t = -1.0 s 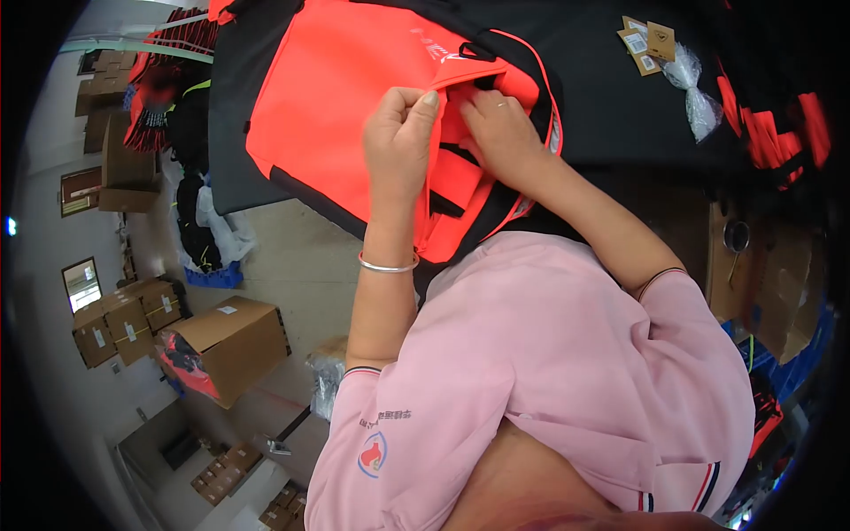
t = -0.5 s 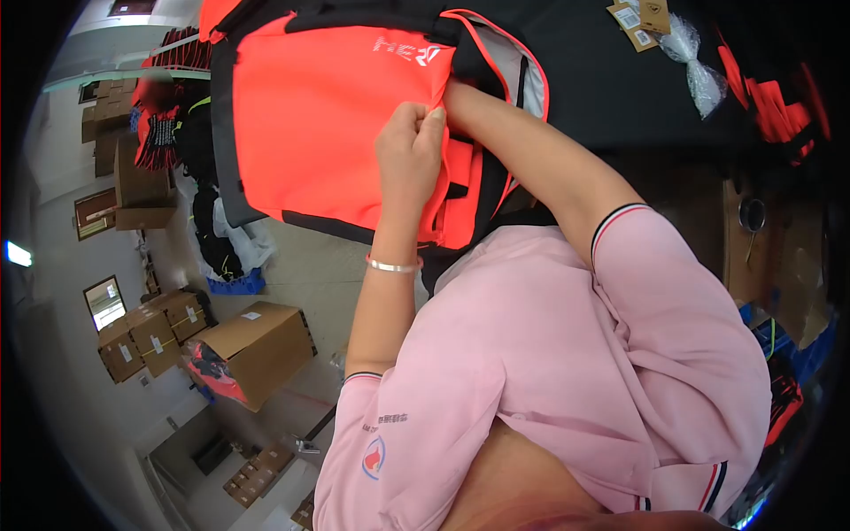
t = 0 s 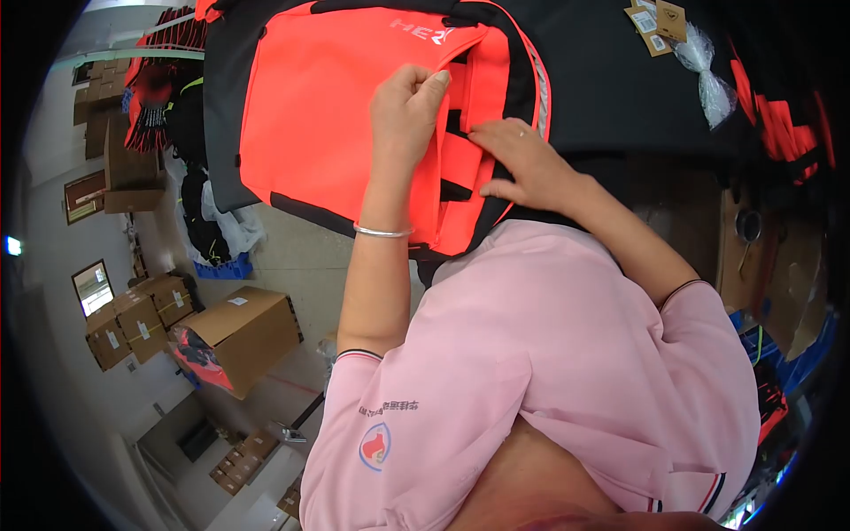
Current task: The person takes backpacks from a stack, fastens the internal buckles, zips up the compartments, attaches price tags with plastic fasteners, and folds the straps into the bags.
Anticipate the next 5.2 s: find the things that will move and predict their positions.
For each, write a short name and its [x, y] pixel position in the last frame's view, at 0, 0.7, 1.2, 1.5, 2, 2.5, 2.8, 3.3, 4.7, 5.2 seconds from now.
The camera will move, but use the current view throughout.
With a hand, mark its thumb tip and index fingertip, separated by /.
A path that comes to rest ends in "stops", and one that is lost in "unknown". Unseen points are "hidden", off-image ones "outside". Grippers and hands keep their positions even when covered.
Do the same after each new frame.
neon orange and black backpack: [379, 126] [378, 120] [380, 141] [377, 142] [374, 143] [374, 111] [369, 115] [352, 146] [370, 220] [385, 218]
left hand: [445, 76]/[439, 91] [463, 100]/[448, 106] [480, 132]/[462, 124] [464, 205]/[459, 171] [409, 231]/[398, 199] [416, 229]/[391, 208] [405, 231]/[399, 214] [316, 282]/[319, 268] [414, 91]/[367, 95] [397, 108]/[354, 124]
right hand: [486, 187]/[476, 140] [409, 180]/[405, 165] [495, 165]/[487, 154] [439, 99]/[427, 64] [419, 177]/[404, 149] [424, 237]/[424, 224] [425, 208]/[429, 202] outside [435, 14]/outside [458, 121]/[439, 69]

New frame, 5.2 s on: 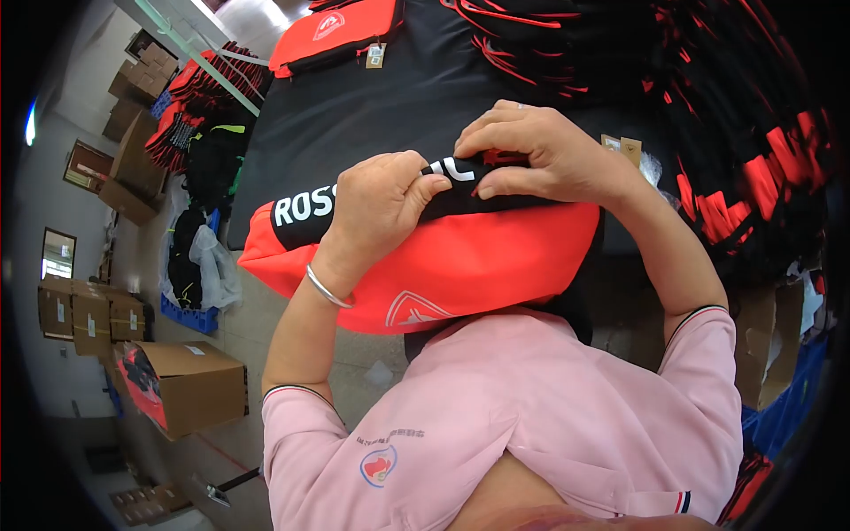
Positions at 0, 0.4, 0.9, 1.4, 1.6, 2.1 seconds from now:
neon orange and black backpack: [425, 244] [421, 258] [397, 282] [407, 209] [422, 214] [353, 173]
left hand: [448, 181]/[418, 185] [445, 210]/[418, 203] unknown
right hand: [484, 189]/[478, 164] [481, 211]/[478, 194] [483, 218]/[477, 210] [557, 197]/[554, 199] [540, 139]/[528, 141] [495, 196]/[489, 199]

